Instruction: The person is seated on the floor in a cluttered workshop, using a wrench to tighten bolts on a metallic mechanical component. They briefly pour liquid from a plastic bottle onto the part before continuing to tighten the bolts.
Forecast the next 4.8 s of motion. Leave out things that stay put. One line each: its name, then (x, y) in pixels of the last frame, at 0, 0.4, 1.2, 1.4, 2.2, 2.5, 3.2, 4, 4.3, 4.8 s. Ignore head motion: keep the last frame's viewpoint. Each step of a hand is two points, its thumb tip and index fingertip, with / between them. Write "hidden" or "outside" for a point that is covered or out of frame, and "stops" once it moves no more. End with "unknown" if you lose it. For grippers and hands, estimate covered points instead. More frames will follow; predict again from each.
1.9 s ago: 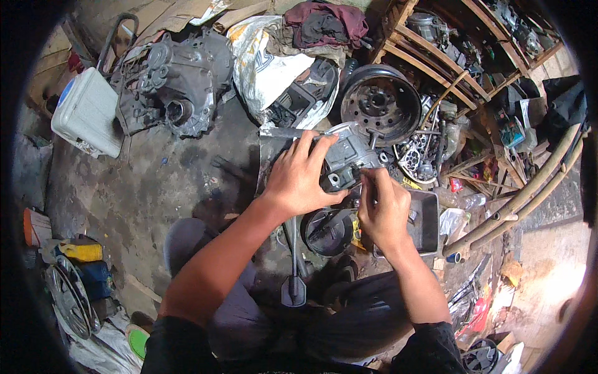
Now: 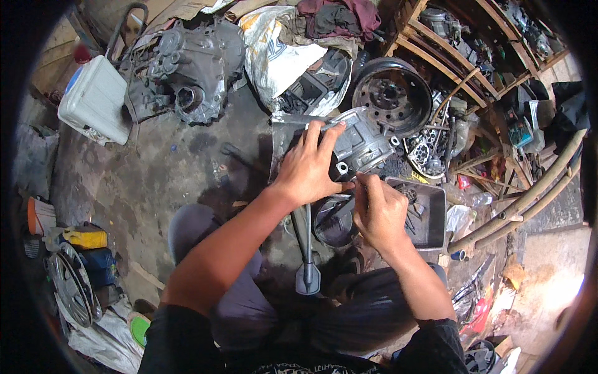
silver metal compressor housing: (355, 143) (353, 142) (346, 145) (347, 145) (347, 144) (344, 142) (343, 139) (344, 138) (347, 138) (351, 132)
small thin metal wrench: hidden hidden (370, 193) (358, 183) (356, 180) (356, 182) (354, 185) (374, 181) (371, 185) (363, 194)
steel clamp frame with paddle handle: (303, 194) (300, 195) (305, 187) (305, 186) (309, 186) (308, 188) (311, 188) (315, 185) (318, 175) (317, 169)
left hand: (346, 185)/(339, 124) (341, 186)/(334, 125) (335, 147)/(325, 123) (334, 140)/(323, 113) (332, 138)/(325, 112) (328, 136)/(323, 111) (326, 136)/(321, 109) (316, 104)/(314, 94) (324, 87)/(340, 97) (348, 98)/(355, 111)
right hand: (360, 191)/(360, 180) (359, 192)/(362, 181) (373, 204)/(376, 194) (360, 194)/(365, 186) (358, 191)/(364, 188) (358, 203)/(363, 191) (361, 197)/(366, 190) (377, 188)/(377, 180) (377, 192)/(379, 186) (368, 201)/(370, 193)

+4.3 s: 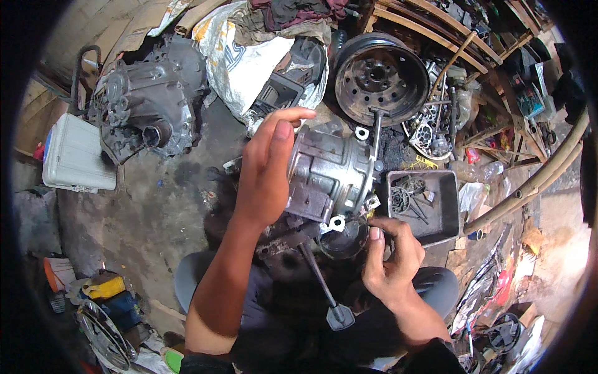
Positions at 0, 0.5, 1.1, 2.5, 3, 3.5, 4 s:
small thin metal wrench: (366, 223) (358, 231) (354, 228) (357, 227) (356, 223) (350, 217) (356, 223)
left hand: (276, 120)/(308, 114) (314, 127)/(331, 132) (324, 141)/(331, 146) (331, 138)/(325, 142) (325, 137)/(322, 141) (329, 136)/(321, 140) (331, 139)/(326, 141)
right hand: (374, 230)/(375, 224) (366, 237)/(366, 231) (357, 234)/(356, 229) (364, 228)/(365, 225) (365, 226)/(363, 219) (364, 220)/(359, 214) (362, 228)/(358, 219)

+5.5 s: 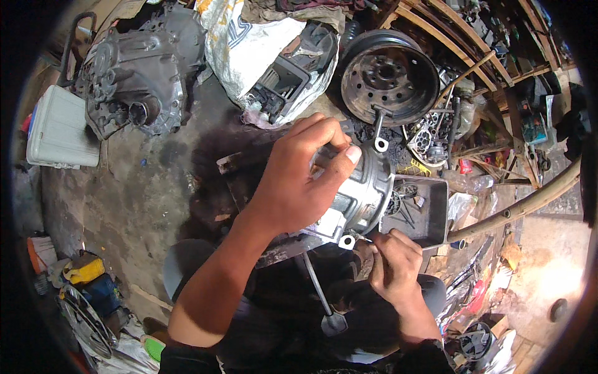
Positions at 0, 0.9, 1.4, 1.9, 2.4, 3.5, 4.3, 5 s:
small thin metal wrench: (364, 238) (364, 237) (362, 229) (362, 229) (374, 222) (363, 225) stops
right hand: (374, 247)/(373, 242) (374, 246)/(373, 241) (369, 236)/(369, 237) (368, 239)/(370, 237) (381, 236)/(382, 231) (370, 238)/(372, 232) (369, 238)/(371, 233) (368, 238)/(372, 237)

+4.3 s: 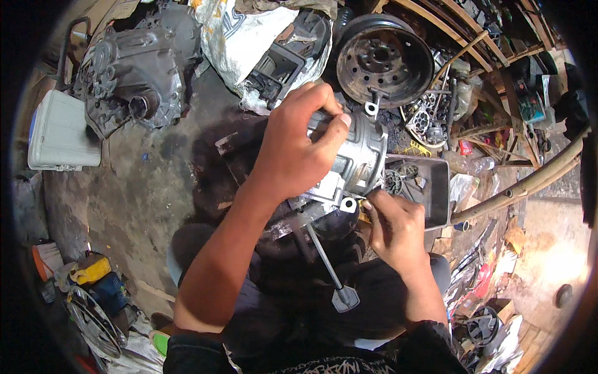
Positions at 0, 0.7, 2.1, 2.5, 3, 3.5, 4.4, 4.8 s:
small thin metal wrench: (360, 197) (360, 200) (366, 199) (359, 194) (376, 183) (377, 182) (367, 172) (367, 171)
left hand: (340, 118)/(332, 116) (336, 116)/(328, 116) (335, 117)/(326, 116) (334, 116)/(325, 114) (335, 105)/(325, 104) (337, 102)/(322, 106) (337, 100)/(325, 104) (336, 96)/(322, 105)
right hand: (368, 211)/(369, 205) (367, 212)/(371, 210) (375, 206)/(377, 197) (366, 200)/(365, 192) (367, 186)/(373, 183) (365, 185)/(372, 182) (364, 176)/(371, 173) (360, 176)/(368, 173)

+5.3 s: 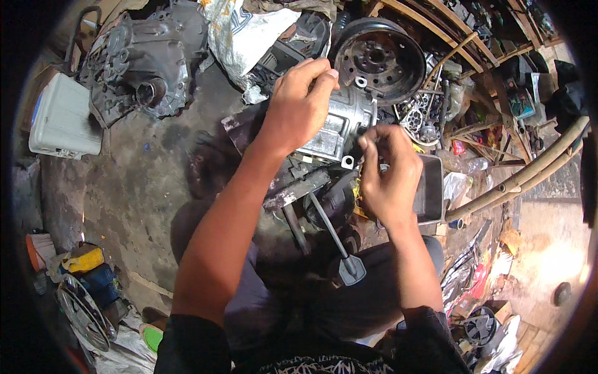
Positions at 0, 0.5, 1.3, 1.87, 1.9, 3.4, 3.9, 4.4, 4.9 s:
small thin metal wrench: (368, 140) (363, 158) (364, 151) (359, 158) (359, 158) (362, 169) (360, 165) (353, 170) (357, 167)
left hand: (330, 72)/(327, 85) (333, 76)/(325, 84) (330, 76)/(324, 84) (334, 82)/(325, 88) (335, 82)/(325, 88) (335, 91)/(330, 89) (330, 93)/(323, 97) (329, 97)/(327, 98) (331, 95)/(329, 97)
right hand: (363, 142)/(370, 138) (356, 161)/(362, 156) (367, 160)/(369, 150) (359, 163)/(362, 157) (358, 162)/(361, 155) (367, 174)/(365, 164) (360, 171)/(367, 163) (364, 187)/(357, 167) (358, 173)/(363, 165)

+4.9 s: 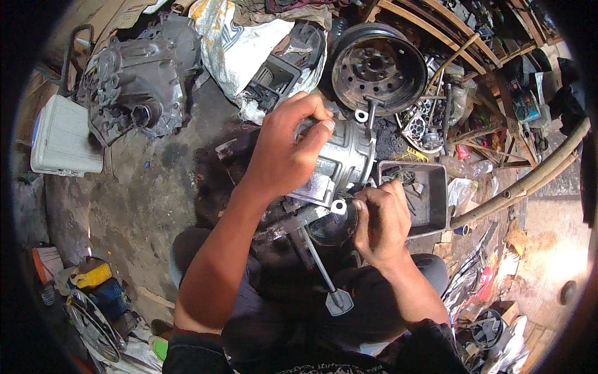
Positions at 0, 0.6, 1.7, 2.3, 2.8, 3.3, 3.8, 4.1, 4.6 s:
small thin metal wrench: (353, 197) hidden hidden hidden (359, 191) (358, 189) (376, 188) (367, 191) (363, 191)
right hand: (355, 202)/(359, 197) (351, 211)/(345, 190) (363, 207)/(357, 190) (364, 213)/(358, 192) (368, 207)/(366, 187) (367, 198)/(369, 190) (383, 192)/(377, 185) (371, 196)/(370, 188) (367, 195)/(370, 187)

